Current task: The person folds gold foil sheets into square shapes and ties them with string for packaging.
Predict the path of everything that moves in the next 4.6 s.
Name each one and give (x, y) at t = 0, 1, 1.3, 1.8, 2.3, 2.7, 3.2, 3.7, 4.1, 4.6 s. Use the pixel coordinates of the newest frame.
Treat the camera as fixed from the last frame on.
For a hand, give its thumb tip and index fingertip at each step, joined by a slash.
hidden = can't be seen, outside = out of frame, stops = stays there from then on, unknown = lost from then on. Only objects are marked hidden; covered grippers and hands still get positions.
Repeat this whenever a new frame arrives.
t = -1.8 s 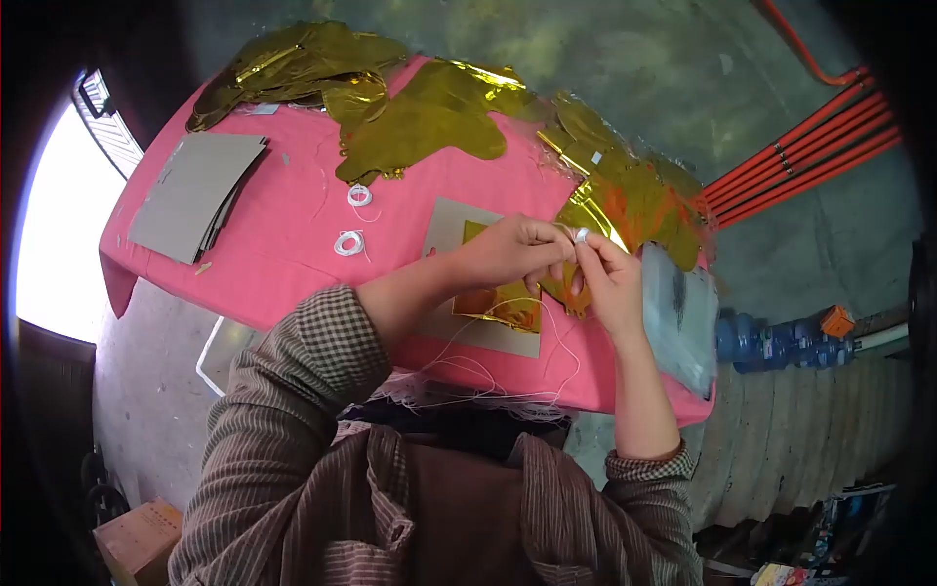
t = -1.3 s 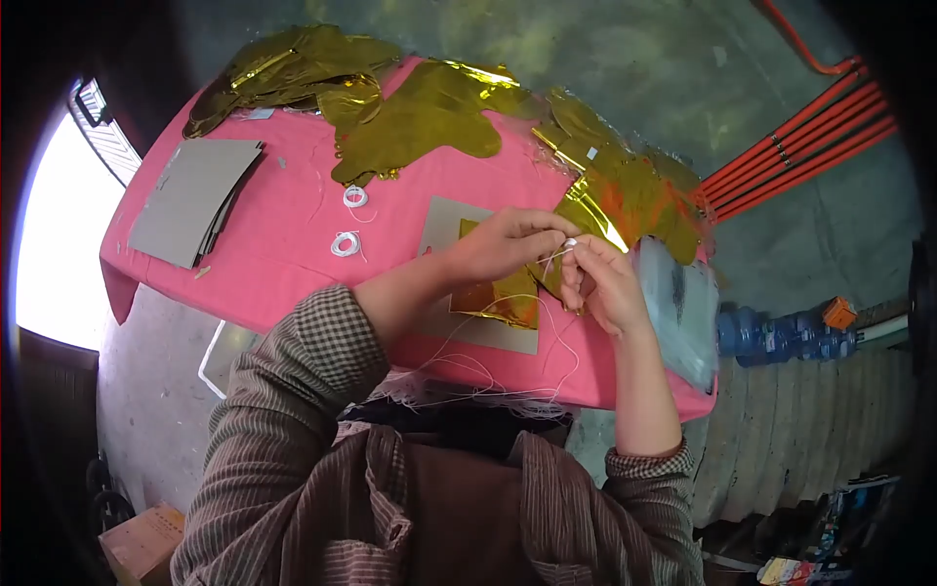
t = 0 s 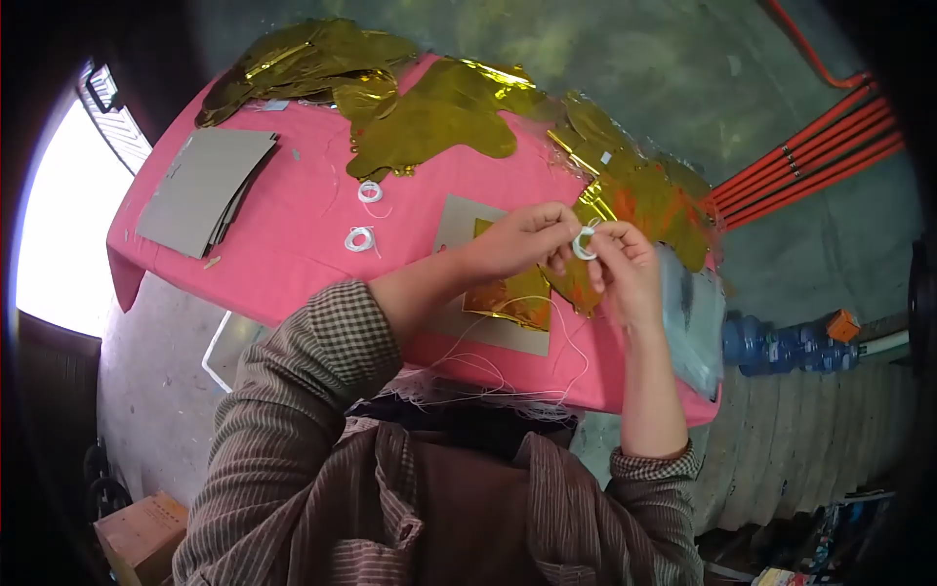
white string: (584, 243) (392, 229) stops
white string: (539, 312) (549, 309) (550, 306) (567, 241) (557, 277) (576, 248) (584, 261) (592, 248) (584, 258) (600, 269)
left hand: (577, 226)/(579, 239) (549, 224)/(558, 223) (551, 227)/(560, 227) (573, 219)/(579, 245) (572, 257)/(567, 271) (572, 239)/(568, 255) (585, 261)/(576, 281) (586, 265)/(578, 286) (578, 243)/(573, 265) (580, 255)/(573, 272)
right hand: (599, 234)/(594, 229) (568, 316)/(573, 314) (571, 311)/(577, 310) (626, 220)/(625, 221) (587, 278)/(582, 243) (620, 254)/(600, 260) (600, 265)/(579, 265) (617, 239)/(596, 237) (601, 255)/(584, 256) (606, 273)/(581, 275)

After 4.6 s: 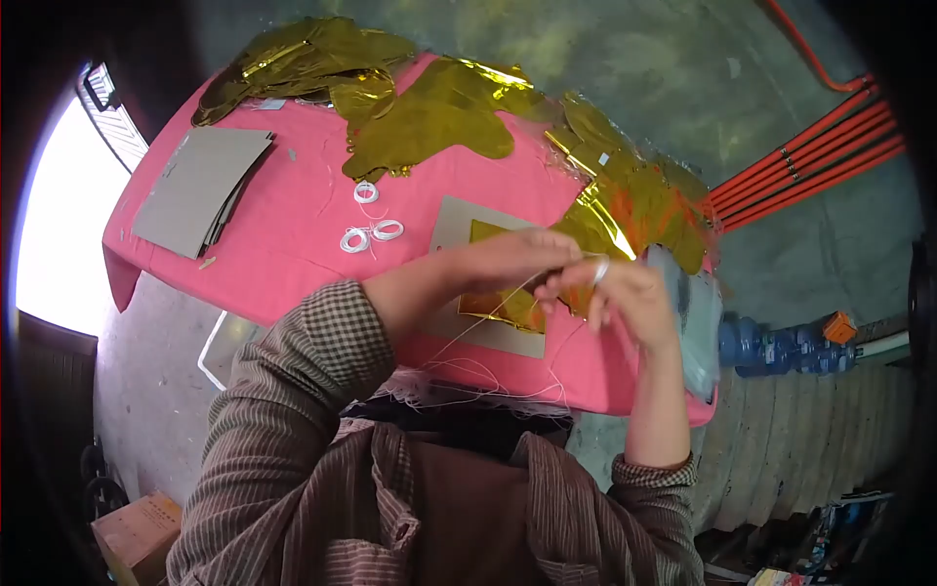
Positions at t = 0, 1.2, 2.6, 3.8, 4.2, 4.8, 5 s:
white string: (597, 272) (573, 287) (578, 264) (582, 259) (431, 201) (354, 229) (354, 229)
left hand: (577, 258)/(570, 275) (574, 236)/(573, 259) (567, 262)/(558, 269) (573, 265)/(575, 260) (539, 233)/(548, 221) (552, 232)/(558, 233) (553, 234)/(560, 235)
right hand: (602, 277)/(577, 278) (579, 290)/(561, 292) (574, 273)/(564, 267) (596, 245)/(591, 247) (456, 222)/(441, 194) (481, 366)/(487, 356) (480, 360)/(486, 352)

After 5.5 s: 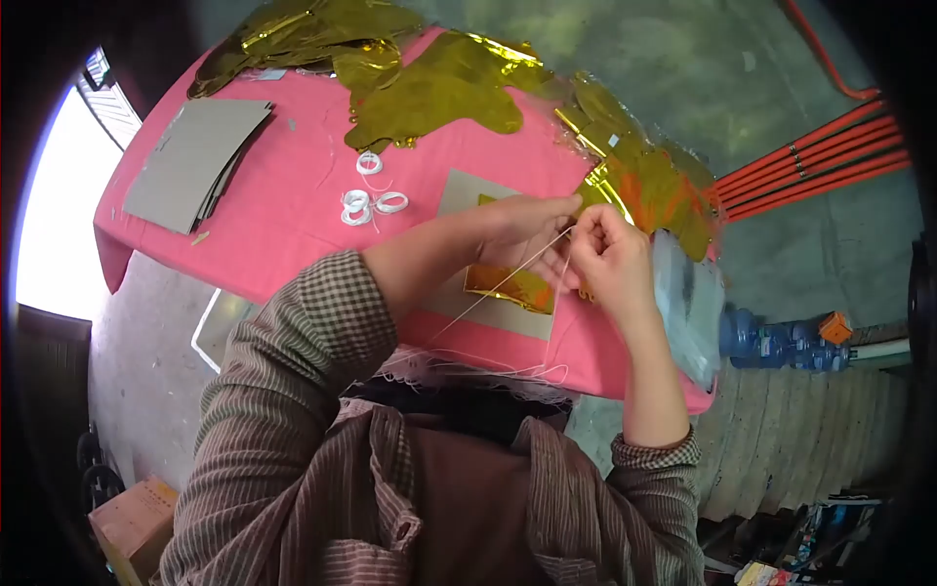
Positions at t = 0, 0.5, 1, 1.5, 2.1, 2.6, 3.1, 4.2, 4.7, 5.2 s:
white string: (562, 237) (583, 243) (577, 244) (599, 241) (588, 265) (617, 229) (581, 268) (613, 224) (571, 272) (576, 242)
left hand: (580, 197)/(590, 238) (572, 241)/(568, 248) (584, 245)/(578, 261) (592, 252)/(580, 271) (590, 235)/(577, 253) (593, 256)/(579, 276) (591, 225)/(578, 249) (592, 238)/(579, 262) (589, 225)/(579, 248) (583, 236)/(571, 254)
right hand: (580, 234)/(585, 234) (629, 234)/(629, 225) (618, 227)/(599, 232) (622, 229)/(599, 228) (596, 266)/(575, 273) (627, 237)/(600, 236) (596, 261)/(571, 263) (615, 244)/(593, 236) (592, 274)/(571, 268) (598, 252)/(575, 254)

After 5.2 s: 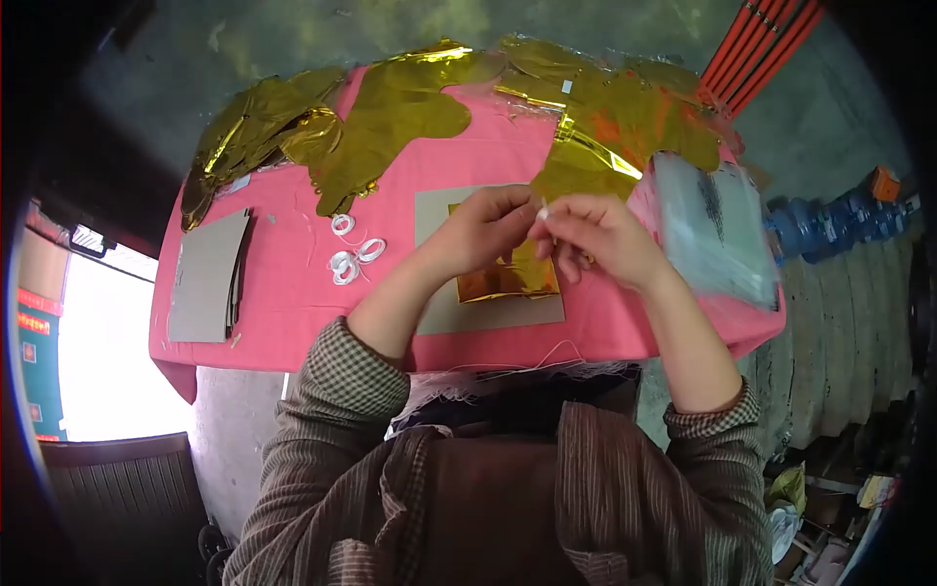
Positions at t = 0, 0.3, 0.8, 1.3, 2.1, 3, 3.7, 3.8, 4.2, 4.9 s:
white string: (543, 214) (565, 180) (555, 216) (563, 225) (408, 220) (341, 226) stops
white string: hidden hidden hidden hidden (545, 353) (549, 347) (518, 227) (519, 234) (531, 207) (541, 190)
left hand: (539, 207)/(538, 229) (542, 208)/(546, 231) (539, 228)/(534, 220) (547, 228)/(552, 218) (524, 219)/(526, 202) (533, 210)/(535, 208) (530, 202)/(528, 218) (532, 210)/(530, 223) (537, 201)/(539, 223) (540, 206)/(545, 229)
right hand: (553, 218)/(535, 230) (570, 184)/(546, 183) (556, 228)/(552, 239) (567, 236)/(565, 243) (421, 222)/(400, 210) (572, 338)/(575, 328) (577, 218)/(571, 214) (562, 216)/(553, 209) (566, 188)/(548, 200) (557, 173)/(542, 167)

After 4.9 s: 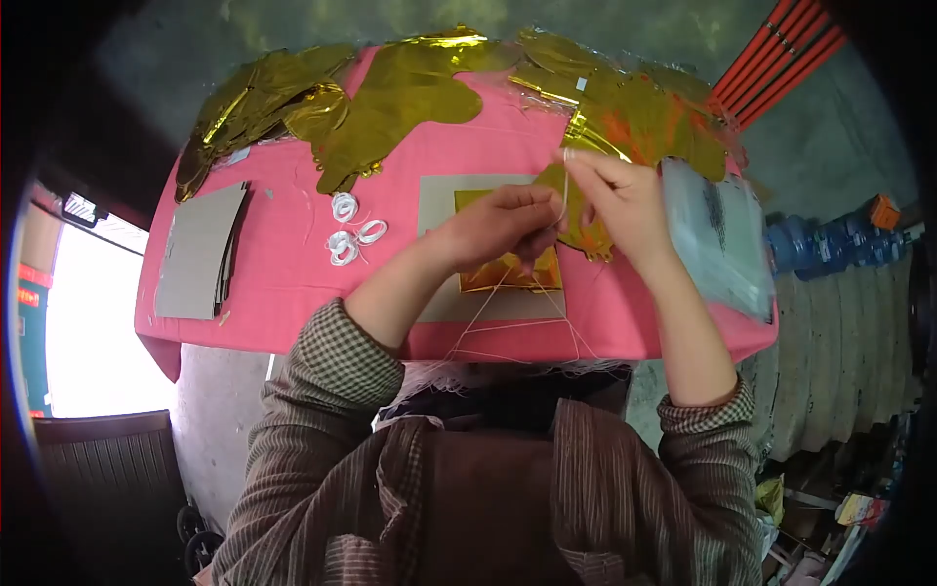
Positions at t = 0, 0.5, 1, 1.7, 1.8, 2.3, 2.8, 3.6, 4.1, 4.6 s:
white string: (565, 183) (558, 202) (581, 166) (563, 187) (562, 228) (567, 192) (584, 171) (562, 222) (562, 206) (568, 183)
left hand: (556, 200)/(558, 223) (549, 187)/(549, 217) (558, 197)/(558, 226) (557, 196)/(557, 223) (548, 179)/(552, 207) (554, 191)/(556, 220) (560, 201)/(562, 228) (552, 192)/(555, 218) (553, 196)/(557, 208) (553, 194)/(562, 187)
right hand: (575, 169)/(559, 160) (571, 194)/(557, 208) (586, 180)/(566, 195) (583, 186)/(565, 197) (573, 218)/(557, 228) (588, 195)/(565, 188) (592, 198)/(567, 187) (585, 209)/(567, 203) (564, 218)/(552, 219) (586, 172)/(567, 187)

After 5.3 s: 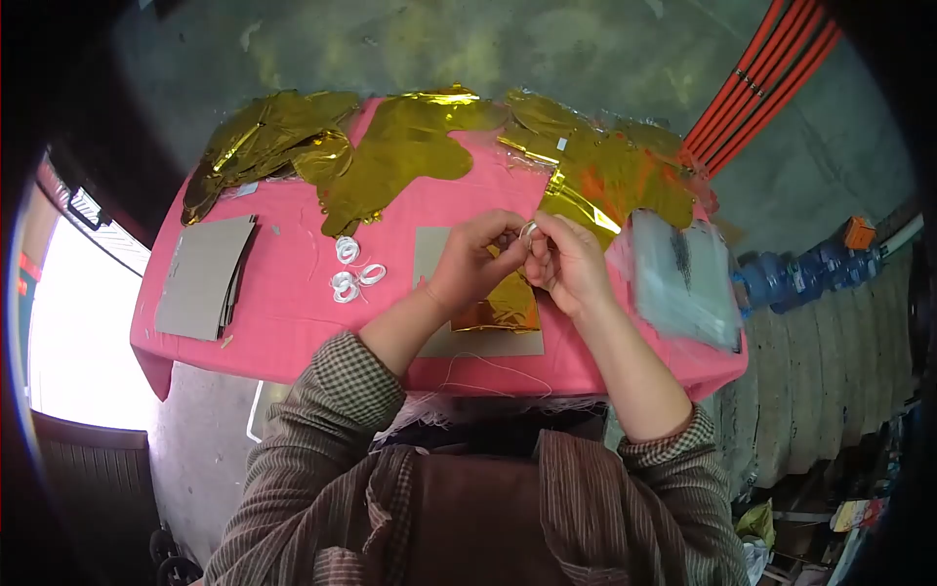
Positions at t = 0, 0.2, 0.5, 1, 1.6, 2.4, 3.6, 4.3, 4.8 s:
white string: (527, 230) (525, 230) (533, 233) (537, 242) (535, 229) (345, 284) stops
white string: (495, 369) (495, 369) (495, 369) (495, 369) (495, 369) (495, 369) (533, 236) (538, 254) (543, 260)
left hand: (522, 243)/(525, 232) (520, 241)/(524, 228) (530, 239)/(536, 237) (537, 251)/(539, 250) (527, 231)/(527, 234) (464, 235)/(486, 225) (517, 232)/(533, 251) (528, 252)/(528, 261) (527, 245)/(531, 261)
right hand: (545, 214)/(540, 233) (542, 210)/(540, 232) (548, 215)/(541, 234) (545, 223)/(544, 243) (549, 233)/(546, 234) (432, 243)/(423, 237) (572, 224)/(575, 224) (554, 254)/(547, 271) (553, 269)/(536, 282)

